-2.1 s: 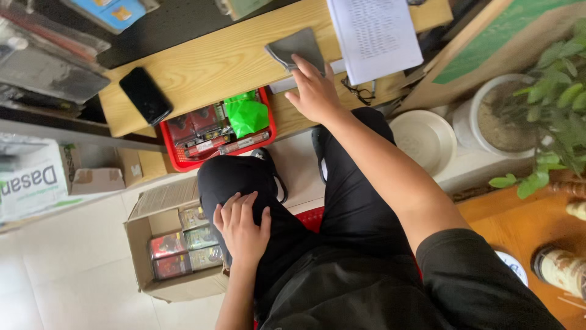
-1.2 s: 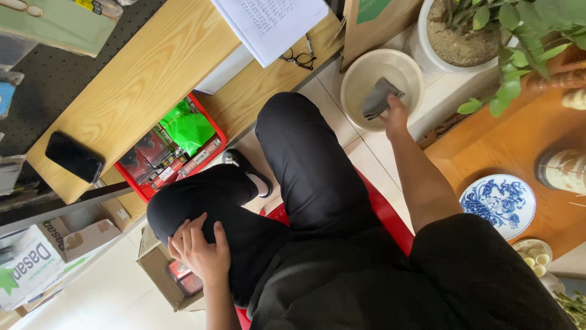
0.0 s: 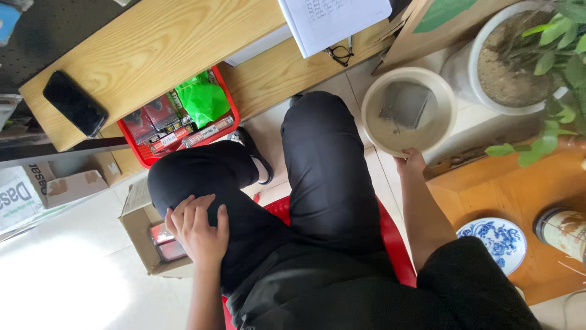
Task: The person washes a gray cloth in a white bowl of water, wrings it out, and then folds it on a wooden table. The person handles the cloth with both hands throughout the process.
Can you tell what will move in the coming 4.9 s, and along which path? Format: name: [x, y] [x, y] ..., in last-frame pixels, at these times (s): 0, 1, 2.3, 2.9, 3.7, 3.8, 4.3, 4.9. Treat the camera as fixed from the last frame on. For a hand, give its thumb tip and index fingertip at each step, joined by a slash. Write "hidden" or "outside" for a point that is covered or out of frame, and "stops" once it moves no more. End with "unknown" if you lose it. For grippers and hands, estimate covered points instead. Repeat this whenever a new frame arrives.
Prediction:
gray cloth: [405, 104] [422, 118] [241, 184] [251, 162] [242, 166] [244, 160] [263, 164] [252, 168]
white plastic bowl: [408, 112] [437, 116] [245, 178] [251, 173] [245, 176] stops
left hand: [222, 208]/[215, 204] [178, 255]/[195, 243] [186, 174]/[178, 152] [189, 171]/[181, 147] [261, 194]/[254, 193] [265, 191]/[255, 189] [257, 172]/[238, 174] [230, 163]/[231, 156]
right hand: [404, 151]/[413, 151] [483, 196]/[492, 170] [296, 229]/[293, 220] [253, 211]/[231, 189] [255, 160]/[257, 156] [255, 158]/[256, 154] [262, 166]/[270, 158] [231, 155]/[241, 161]

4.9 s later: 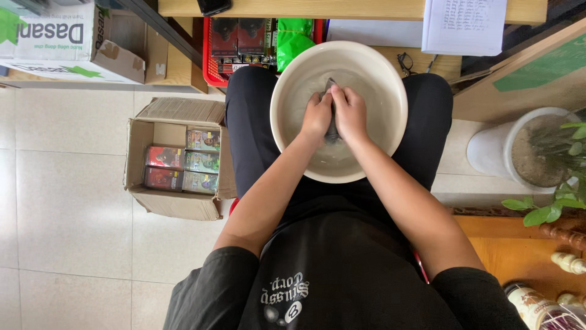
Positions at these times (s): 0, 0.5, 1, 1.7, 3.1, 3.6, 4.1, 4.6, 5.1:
gray cloth: [331, 115] [332, 115] [334, 110] [340, 120] [334, 100] [330, 122] [330, 114] [335, 110] [328, 110]
left hand: [335, 92]/[321, 95] [321, 83]/[327, 87] [319, 103]/[305, 99] [339, 94]/[347, 106] [328, 91]/[341, 108] [331, 90]/[340, 103] [320, 86]/[328, 97] [321, 93]/[314, 103] [321, 91]/[332, 103]
right hand: [333, 89]/[331, 101] [335, 97]/[330, 118] [353, 100]/[360, 100] [345, 81]/[344, 98] [343, 85]/[339, 104] [337, 95]/[333, 112] [340, 95]/[342, 112] [347, 92]/[353, 106] [330, 103]/[327, 114]

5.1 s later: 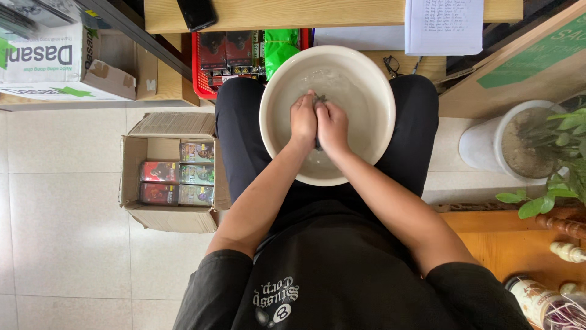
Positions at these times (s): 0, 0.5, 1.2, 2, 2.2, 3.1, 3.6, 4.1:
gray cloth: [318, 115] [323, 116] [323, 125] [318, 121] [324, 121] [316, 126] [324, 119] [332, 115]
left hand: [310, 97]/[322, 108] [317, 105]/[328, 114] [318, 109]/[296, 101] [314, 93]/[322, 106] [320, 94]/[327, 109] [309, 95]/[308, 101] [314, 113]/[305, 107] [315, 119]/[302, 106]
right hand: [320, 108]/[318, 119] [327, 98]/[326, 114] [322, 112]/[340, 114] [321, 103]/[318, 113] [328, 96]/[323, 105] [321, 113]/[314, 130] [330, 113]/[342, 112] [365, 86]/[364, 99]

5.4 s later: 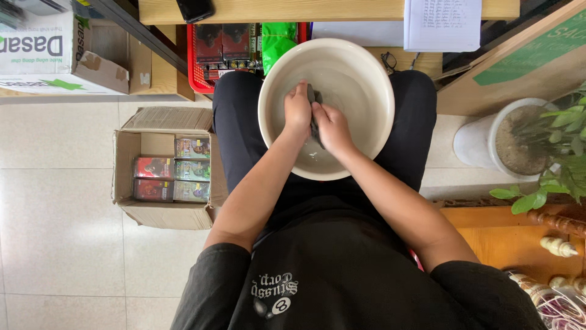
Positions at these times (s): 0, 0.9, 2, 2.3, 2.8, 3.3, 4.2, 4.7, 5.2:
gray cloth: [314, 115] [319, 93] [322, 114] [325, 110] [328, 115] [318, 105] [321, 111] [333, 108] [323, 101]
left hand: [305, 85]/[311, 90] [310, 81]/[318, 89] [308, 103]/[301, 105] [320, 102]/[318, 97] [329, 92]/[337, 108] [315, 82]/[319, 95] [315, 107]/[300, 103] [309, 106]/[305, 99] [304, 95]/[304, 104]
right hand: [315, 109]/[314, 127] [321, 102]/[316, 116] [332, 101]/[341, 110] [342, 90]/[336, 104] [335, 79]/[331, 94] [322, 102]/[314, 120] [331, 109]/[338, 104] [347, 69]/[366, 84] [322, 76]/[337, 85]

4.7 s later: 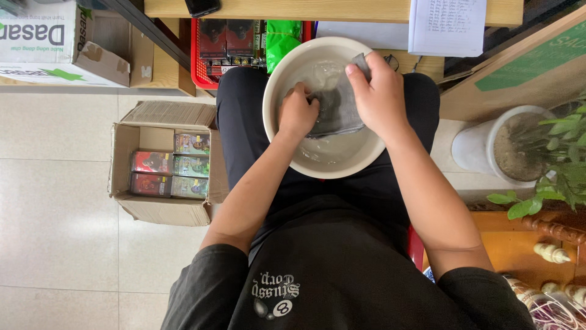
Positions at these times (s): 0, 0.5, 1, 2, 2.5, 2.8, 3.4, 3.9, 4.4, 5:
gray cloth: [336, 108] [327, 101] [329, 108] [320, 113] [329, 113] [326, 111] [336, 100] [320, 103] [323, 110] [324, 133]
left hand: [312, 106]/[308, 99] [308, 94]/[307, 103] [310, 102]/[306, 96] [311, 83]/[311, 91] [330, 96]/[334, 106] [321, 77]/[304, 86] [306, 104]/[299, 102] [310, 96]/[300, 98] [315, 87]/[324, 108] [324, 94]/[331, 108]
right hand: [351, 70]/[370, 85] [327, 76]/[341, 85] [350, 96]/[350, 81] [327, 101]/[320, 105] [335, 87]/[332, 93] [339, 92]/[337, 100] [368, 89]/[377, 84] [325, 104]/[329, 99] [327, 97]/[319, 108] [331, 94]/[322, 108]

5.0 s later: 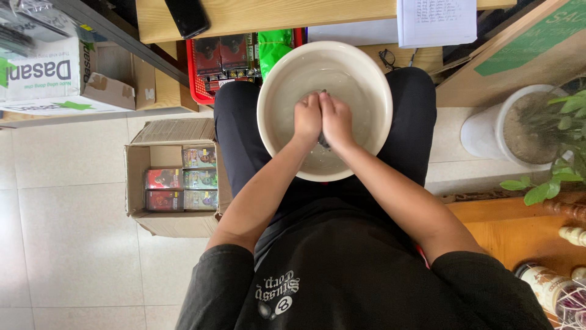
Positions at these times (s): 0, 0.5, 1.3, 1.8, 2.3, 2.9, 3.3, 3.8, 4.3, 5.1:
gray cloth: [322, 136] [318, 116] [323, 105] [315, 109] [314, 114] [322, 116] [325, 117] [314, 127] [321, 140] [322, 116]
left hand: [318, 97]/[326, 110] [306, 88]/[315, 98] [305, 85]/[311, 93] [312, 87]/[317, 93] [302, 84]/[313, 101] [309, 93]/[306, 104] [309, 100]/[295, 100] [310, 91]/[316, 105] [312, 96]/[319, 97] [305, 112]/[296, 110]
right hand: [324, 97]/[317, 112] [318, 103]/[317, 121] [339, 84]/[335, 85] [321, 92]/[316, 109] [318, 106]/[310, 113] [325, 109]/[338, 105] [335, 98]/[348, 102] [315, 105]/[316, 118] [321, 96]/[313, 104] [334, 112]/[349, 104]

